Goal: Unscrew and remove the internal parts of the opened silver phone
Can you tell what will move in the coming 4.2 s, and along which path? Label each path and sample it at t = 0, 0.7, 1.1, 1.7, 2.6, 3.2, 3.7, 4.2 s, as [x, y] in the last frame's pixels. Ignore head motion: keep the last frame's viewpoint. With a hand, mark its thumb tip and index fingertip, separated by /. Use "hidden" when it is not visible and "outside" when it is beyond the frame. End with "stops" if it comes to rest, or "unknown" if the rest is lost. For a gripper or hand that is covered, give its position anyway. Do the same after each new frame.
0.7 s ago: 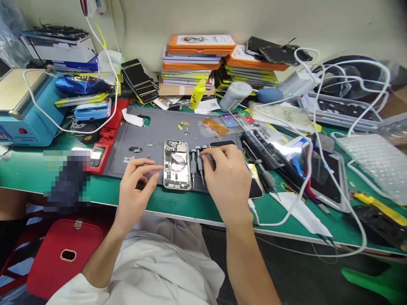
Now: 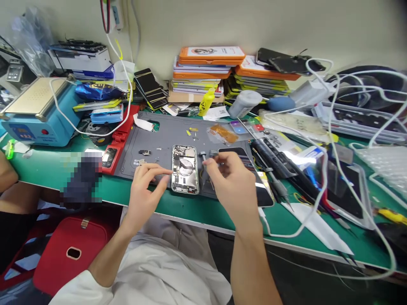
gray precision screwdriver: [207, 169] [224, 177] [226, 179] [219, 181] [209, 177] stops
left hand: [166, 176]/[172, 175] [180, 186]/[175, 188] [172, 176]/[166, 189] [176, 180]/[176, 182] [181, 187]/[182, 183] [180, 186]/[185, 182] stops
right hand: [206, 161]/[209, 165] [224, 174]/[232, 173] [226, 175]/[242, 164] [213, 179]/[235, 167] [206, 175]/[218, 162] [208, 174]/[220, 161] [207, 175]/[220, 160] [206, 175]/[217, 161]

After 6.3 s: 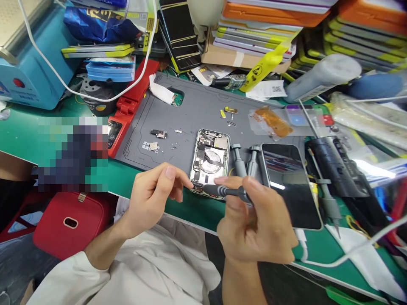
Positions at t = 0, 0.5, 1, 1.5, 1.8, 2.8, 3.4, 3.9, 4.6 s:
gray precision screwdriver: [226, 192] [227, 191] [231, 192] [241, 186] [284, 192] [291, 192] [313, 201] [266, 187] [206, 187]
small silver metal bracket: [152, 146] [152, 146] [151, 146] [165, 158] [185, 175] [181, 167] [196, 172] stops
left hand: [173, 166]/[190, 188] [155, 169]/[167, 174] [152, 150]/[149, 140] [162, 162]/[162, 154] [175, 174]/[183, 168] [179, 167]/[181, 162] [193, 176]/[194, 167] [192, 184]/[199, 178] [190, 182]/[196, 178]
right hand: [222, 198]/[251, 186] [223, 194]/[248, 188] [226, 190]/[250, 182] [215, 187]/[274, 176] [247, 191]/[349, 181] [249, 191]/[358, 181] [274, 196]/[395, 181] [246, 183]/[272, 163] [218, 179]/[202, 172]

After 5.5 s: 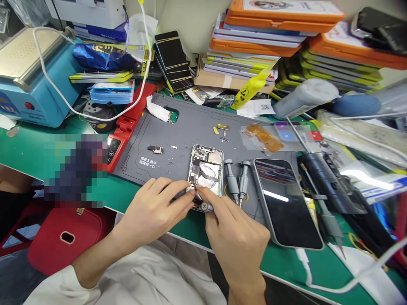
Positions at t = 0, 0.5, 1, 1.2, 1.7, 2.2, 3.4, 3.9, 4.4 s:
gray precision screwdriver: [203, 204] [202, 204] [290, 208] [282, 185] [255, 180] hidden [261, 181] stops
gray precision screwdriver: [244, 180] [244, 180] [244, 180] [244, 180] [244, 180] [239, 169] [255, 210] [259, 211] [256, 210]
left hand: [189, 199]/[193, 194] [189, 200]/[192, 195] [185, 199]/[191, 194] [185, 197]/[191, 193] [176, 195]/[178, 204] [153, 164]/[155, 163] [192, 206]/[199, 207] [190, 205]/[202, 205] [188, 204]/[202, 207]
right hand: [217, 197]/[200, 190] [213, 197]/[198, 189] [282, 201]/[333, 164] [279, 181]/[309, 150] [248, 174]/[243, 165] [238, 171]/[242, 169] [241, 209]/[275, 190] [240, 211]/[280, 192] [241, 209]/[270, 193]

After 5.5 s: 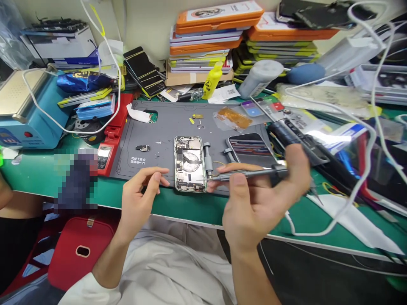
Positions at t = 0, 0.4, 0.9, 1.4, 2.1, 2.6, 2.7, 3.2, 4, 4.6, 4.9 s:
gray precision screwdriver: [245, 175] [204, 169] [191, 168] [187, 170] [190, 172] [194, 173] [194, 173] [197, 175] [239, 157] [222, 172] [222, 172]
left hand: [159, 173]/[168, 171] [165, 179]/[178, 175] [163, 177]/[177, 177] [161, 177]/[176, 176] [180, 186]/[184, 175] [178, 181]/[183, 173] [175, 180]/[181, 173] [166, 179]/[175, 171] [158, 174]/[160, 175] [152, 156]/[152, 158] [158, 168]/[159, 172]
right hand: [232, 174]/[285, 147] [191, 177]/[212, 157] [194, 179]/[203, 155] [196, 170]/[196, 152] [199, 173]/[192, 158] [198, 174]/[188, 160] [196, 174]/[188, 161] [199, 170]/[187, 159] [223, 156]/[229, 139] [220, 156]/[213, 159] [204, 157]/[207, 160]

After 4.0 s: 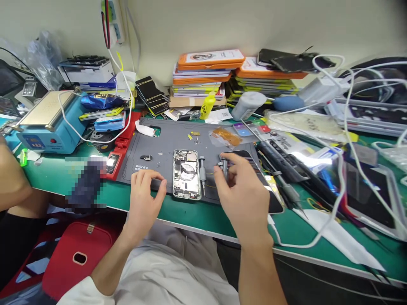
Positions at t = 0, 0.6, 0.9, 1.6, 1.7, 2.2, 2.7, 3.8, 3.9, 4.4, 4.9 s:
gray precision screwdriver: hidden hidden hidden hidden hidden hidden hidden hidden [251, 164] [231, 186] [248, 168]
gray precision screwdriver: [202, 172] [202, 172] [204, 165] [212, 171] [212, 171] [224, 173] [225, 171] [203, 175] stops
gray precision screwdriver: [225, 168] [211, 175] stops
left hand: [160, 180]/[162, 181] [156, 164]/[156, 167] [160, 176]/[161, 179] [173, 185]/[172, 189] [174, 185]/[172, 188] [167, 180]/[169, 183] [162, 182]/[162, 187] [153, 178]/[155, 182] [149, 175]/[151, 176] [154, 163]/[154, 167] [152, 166]/[151, 176]
right hand: [216, 168]/[222, 154] [214, 168]/[209, 171] [200, 169]/[204, 172] [208, 174]/[210, 173] [208, 173]/[211, 173] [218, 175]/[219, 171] [213, 170]/[223, 161] [225, 163]/[228, 167] [236, 159]/[241, 158] [217, 181]/[224, 177] [235, 171]/[244, 165]

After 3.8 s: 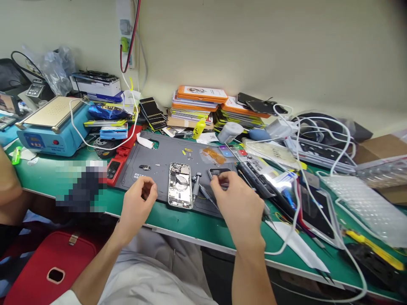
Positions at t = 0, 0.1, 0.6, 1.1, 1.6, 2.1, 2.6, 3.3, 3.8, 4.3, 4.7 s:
gray precision screwdriver: hidden [236, 178] [221, 196] [234, 182] [222, 180] [211, 179] stops
gray precision screwdriver: [196, 187] [196, 187] [196, 187] [196, 187] [196, 187] [213, 178] [215, 183] [211, 194] stops
left hand: [153, 186]/[154, 189] [149, 182]/[150, 184] [153, 172]/[152, 176] [152, 174]/[150, 183] [154, 176]/[146, 188] [151, 173]/[148, 181] [162, 181]/[157, 184] [177, 202]/[181, 205] stops
right hand: [215, 177]/[217, 181] [225, 174]/[228, 174] [209, 192]/[214, 189] [224, 184]/[231, 180] [199, 175]/[202, 180] [210, 175]/[209, 175] [210, 187]/[223, 174] [202, 196]/[223, 181] [200, 197]/[223, 182] [200, 196]/[221, 185] [200, 195]/[221, 185]

